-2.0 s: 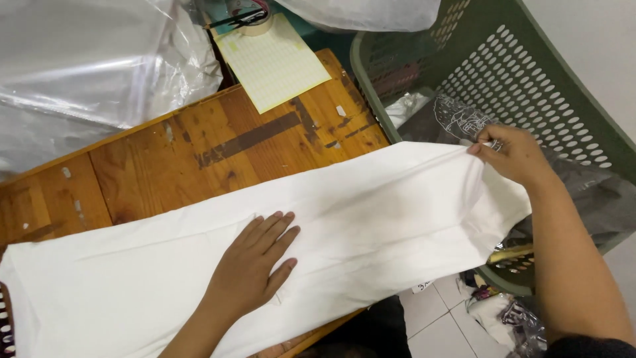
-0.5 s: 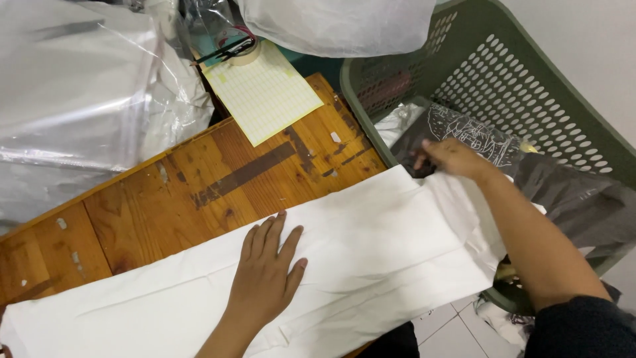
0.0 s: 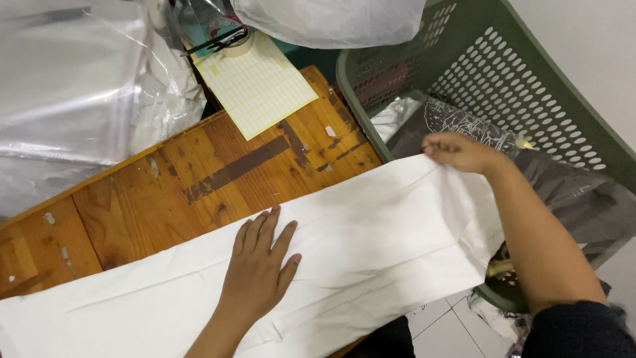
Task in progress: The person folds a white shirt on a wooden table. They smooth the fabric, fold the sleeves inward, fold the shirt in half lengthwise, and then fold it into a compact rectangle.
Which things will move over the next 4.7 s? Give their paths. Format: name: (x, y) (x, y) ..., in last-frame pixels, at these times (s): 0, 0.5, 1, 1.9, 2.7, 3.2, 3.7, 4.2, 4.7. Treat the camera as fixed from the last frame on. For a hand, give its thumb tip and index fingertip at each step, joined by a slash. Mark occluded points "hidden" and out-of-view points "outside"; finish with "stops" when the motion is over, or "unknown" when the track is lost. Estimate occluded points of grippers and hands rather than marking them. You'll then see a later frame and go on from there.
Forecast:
left hand: (298, 255)/(293, 224) (300, 257)/(295, 224) (301, 256)/(296, 223) (302, 256)/(298, 223) (303, 255)/(298, 223) (342, 299)/(344, 279) (362, 270)/(357, 260) (359, 272)/(363, 266) (359, 280)/(382, 265)
right hand: (425, 153)/(429, 161) (442, 158)/(455, 170) (497, 124)/(476, 117) (428, 175)/(427, 165) (492, 125)/(492, 128) (460, 220)/(443, 182) (460, 232)/(436, 196) (492, 204)/(473, 188) (547, 190)/(519, 165)

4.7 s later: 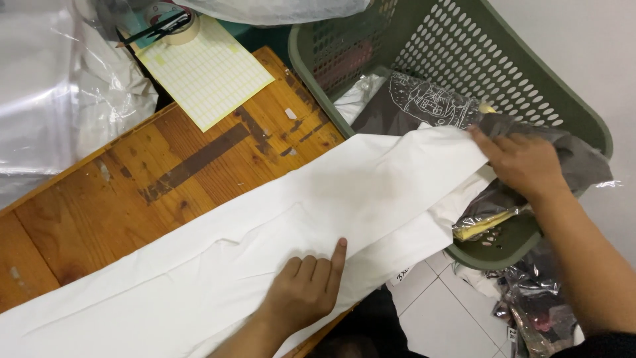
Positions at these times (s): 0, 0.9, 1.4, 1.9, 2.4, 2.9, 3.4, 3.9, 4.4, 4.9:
white shirt: (253, 259) (256, 260) (278, 246) (302, 229) (300, 235) (312, 232) (311, 231) (302, 237) (305, 234) (313, 228)
left hand: (322, 260)/(343, 242) (357, 261)/(348, 208) (397, 124)/(383, 116) (406, 132)/(396, 138) (393, 146)/(385, 145) (401, 146)/(399, 117) (407, 123)/(402, 132) (385, 134)/(378, 134) (396, 127)/(398, 129) (397, 116)/(395, 117)
right hand: (504, 151)/(475, 130) (418, 140)/(409, 138) (411, 134)/(399, 125) (422, 135)/(421, 120) (427, 129)/(424, 123) (477, 99)/(471, 98) (497, 72)/(504, 62) (478, 82)/(478, 95) (421, 126)/(430, 119) (467, 92)/(480, 91)

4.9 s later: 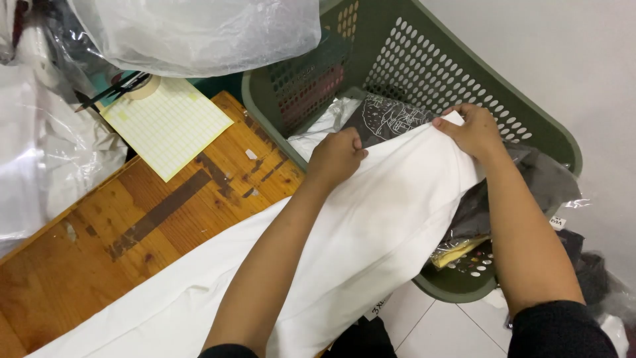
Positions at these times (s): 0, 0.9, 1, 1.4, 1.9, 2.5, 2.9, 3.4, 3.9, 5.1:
white shirt: (288, 268) outside outside outside outside outside outside outside outside outside
left hand: (360, 151)/(359, 151) (180, 352)/(243, 286) outside/(207, 310) outside/(103, 353) outside outside/(118, 331) outside/(89, 335) (74, 350)/(62, 348) outside outside
right hand: (432, 118)/(447, 114) outside/(123, 348) outside (267, 316)/(254, 274) (270, 311)/(264, 267) (210, 274)/(209, 270) (202, 260)/(214, 253) (213, 253)/(212, 249) (206, 252)/(195, 227) (304, 352)/(276, 344)

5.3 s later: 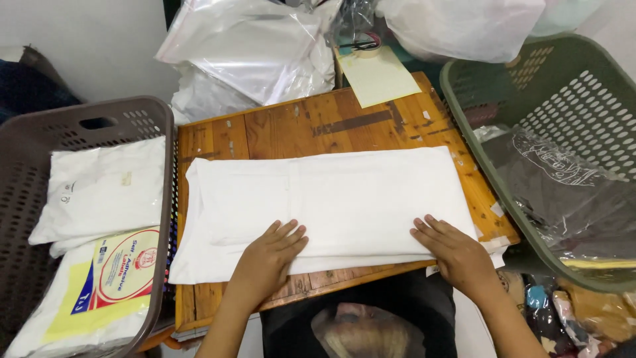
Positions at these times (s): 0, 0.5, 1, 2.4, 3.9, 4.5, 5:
white shirt: (320, 211) (316, 210) (324, 208) (441, 223) (353, 209) (349, 210) (350, 204)
left hand: (292, 253)/(308, 240) (354, 177)/(347, 146) (315, 167)/(299, 152) (434, 258)/(425, 208) (286, 197)/(290, 174) (346, 171)/(342, 151) (348, 176)/(344, 154)
right hand: (432, 245)/(410, 232) (373, 176)/(370, 156) (391, 170)/(402, 153) (584, 175)/(566, 141) (385, 210)/(394, 182) (411, 162)/(417, 172) (349, 233)/(352, 202)

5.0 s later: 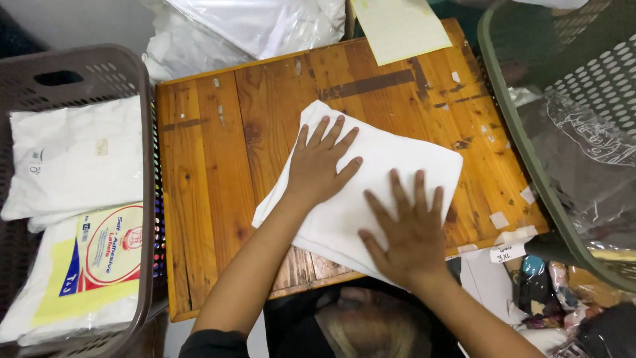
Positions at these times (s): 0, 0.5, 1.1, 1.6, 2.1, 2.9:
left hand: (360, 160)/(356, 130) (284, 137)/(289, 134) (350, 206)/(348, 175) (301, 210)/(287, 174) (378, 163)/(374, 135) (284, 216)/(268, 213)
right hand: (360, 230)/(365, 194) (406, 223)/(418, 186) (352, 221)/(353, 186) (402, 205)/(433, 171) (380, 173)/(399, 147) (406, 233)/(417, 202)

